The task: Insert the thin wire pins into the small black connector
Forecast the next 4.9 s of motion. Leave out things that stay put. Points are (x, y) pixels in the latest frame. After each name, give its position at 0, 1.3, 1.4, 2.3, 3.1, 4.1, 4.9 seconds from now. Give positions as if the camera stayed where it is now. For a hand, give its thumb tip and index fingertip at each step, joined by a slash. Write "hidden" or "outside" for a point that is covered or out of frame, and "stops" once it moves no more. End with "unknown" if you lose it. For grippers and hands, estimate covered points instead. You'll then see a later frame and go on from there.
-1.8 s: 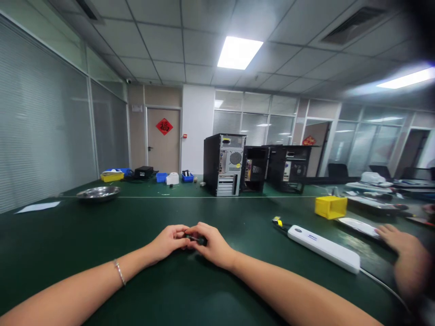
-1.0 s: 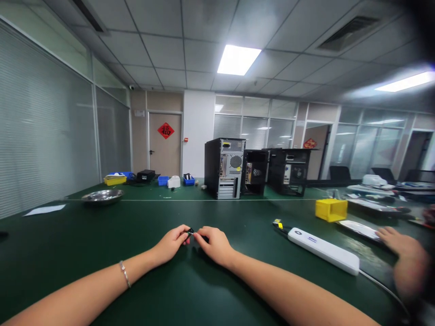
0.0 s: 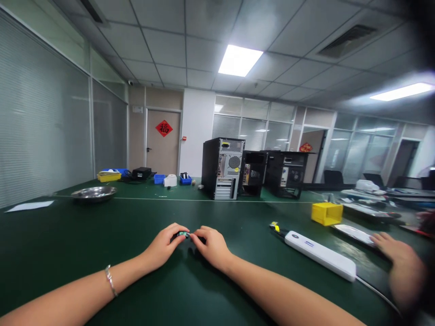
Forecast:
left hand: (186, 236)/(192, 235) (184, 236)/(184, 229) (185, 235)/(186, 227) (186, 232)/(188, 226) (185, 233)/(189, 226) (186, 236)/(190, 228) (186, 240)/(191, 236)
right hand: (192, 236)/(193, 244) (192, 236)/(193, 244) (192, 236)/(193, 244) (192, 238)/(193, 246) (195, 238)/(193, 245) (196, 238)/(193, 235) (194, 241)/(193, 241)

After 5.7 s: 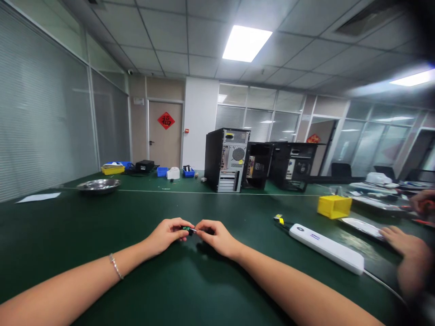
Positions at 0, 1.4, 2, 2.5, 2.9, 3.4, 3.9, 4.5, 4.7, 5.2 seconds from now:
small black connector with green circuit board: (187, 229) (184, 221) (185, 222) (186, 222) (188, 226) (186, 226) (188, 241) (190, 235) stops
left hand: (190, 233)/(194, 229) (186, 224)/(189, 220) (186, 224)/(190, 220) (187, 225)/(191, 220) (189, 229)/(192, 224) (188, 226)/(190, 222) (191, 237)/(194, 238) (194, 244)/(194, 232) (192, 243)/(193, 237) (184, 240)/(194, 227)
right hand: (196, 232)/(195, 235) (196, 230)/(193, 233) (199, 226)/(195, 226) (199, 228)/(196, 230) (198, 230)/(194, 231) (200, 225)/(197, 228) stops

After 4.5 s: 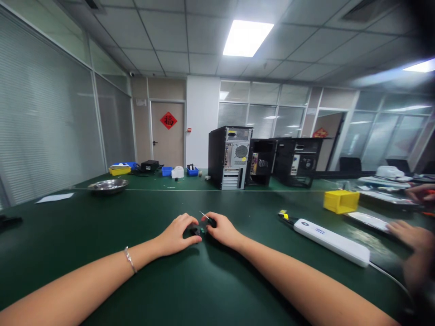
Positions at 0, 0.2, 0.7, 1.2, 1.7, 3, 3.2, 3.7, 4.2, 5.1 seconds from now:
small black connector with green circuit board: (196, 231) (193, 231) (194, 228) (195, 227) (196, 225) (194, 221) (194, 222) (192, 221) (189, 217) (192, 222)
small dark-handled screwdriver: (210, 220) (208, 224) stops
left hand: (200, 239)/(200, 228) (198, 238)/(199, 232) (190, 235)/(200, 223) (197, 238)/(201, 223) (199, 229)/(199, 221) (195, 223)/(200, 216) (194, 221)/(199, 214) (192, 219)/(196, 217) (192, 222)/(196, 215) (194, 226)/(199, 222)
right hand: (209, 228)/(202, 223) (207, 233)/(201, 226) (204, 230)/(203, 224) (200, 231)/(199, 225) (199, 230)/(195, 223) (198, 231)/(196, 221) (198, 232)/(195, 222) (196, 228)/(196, 227) (202, 220)/(205, 233) (198, 225)/(204, 236)

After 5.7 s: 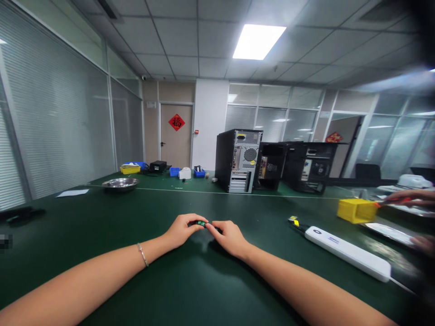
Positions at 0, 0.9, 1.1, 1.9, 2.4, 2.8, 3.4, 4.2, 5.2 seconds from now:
small black connector with green circuit board: (201, 223) (197, 219) (199, 216) (202, 221) (203, 221) (203, 233) (206, 236) (204, 231) (207, 229)
left hand: (203, 227)/(208, 223) (203, 224)/(198, 217) (205, 224)/(204, 217) (202, 223)/(208, 221) (204, 223)/(205, 219) (205, 229)/(208, 230) (205, 231)/(209, 233) (207, 241)/(209, 228) (208, 241)/(211, 226)
right hand: (207, 225)/(211, 237) (210, 222)/(210, 228) (211, 222)/(210, 228) (210, 225)/(209, 230) (211, 223)/(210, 229) (212, 221)/(211, 228) (210, 222)/(209, 229) (211, 244)/(211, 237) (206, 234)/(209, 228)

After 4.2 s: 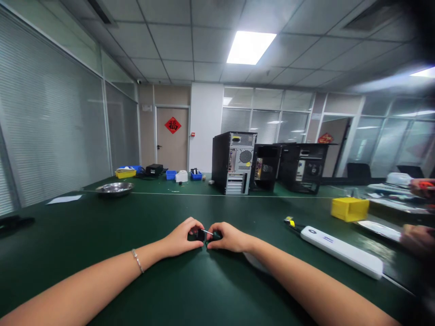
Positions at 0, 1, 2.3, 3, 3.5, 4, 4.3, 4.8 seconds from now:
small black connector with green circuit board: (200, 235) (203, 233) (197, 229) (199, 229) (199, 231) (201, 230) (199, 221) (193, 222)
small dark-handled screwdriver: (214, 235) (214, 232) (217, 227) (216, 229) (219, 230) (214, 226) (213, 227) (215, 224)
left hand: (203, 245)/(205, 232) (205, 246)/(207, 230) (202, 230)/(201, 224) (202, 229)/(201, 225) (203, 229)/(202, 225) (204, 233)/(205, 229) (201, 225)/(203, 219) (196, 224)/(198, 221)
right hand: (208, 248)/(207, 241) (203, 238)/(206, 232) (209, 228)/(206, 223) (207, 229)/(204, 229) (208, 228)/(206, 232) (206, 226)/(204, 228) (203, 230)/(202, 223) (211, 227)/(205, 218)

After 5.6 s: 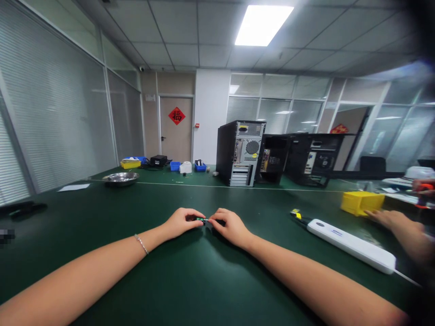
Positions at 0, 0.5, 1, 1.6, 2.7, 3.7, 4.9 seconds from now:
small black connector with green circuit board: (202, 220) (200, 220) (203, 219) (196, 212) (204, 218) (202, 228) (204, 219)
left hand: (203, 223)/(206, 220) (205, 226)/(206, 221) (206, 223)/(207, 218) (201, 218)/(199, 209) (203, 217)/(209, 217) (206, 222)/(209, 227) (206, 229)/(204, 214)

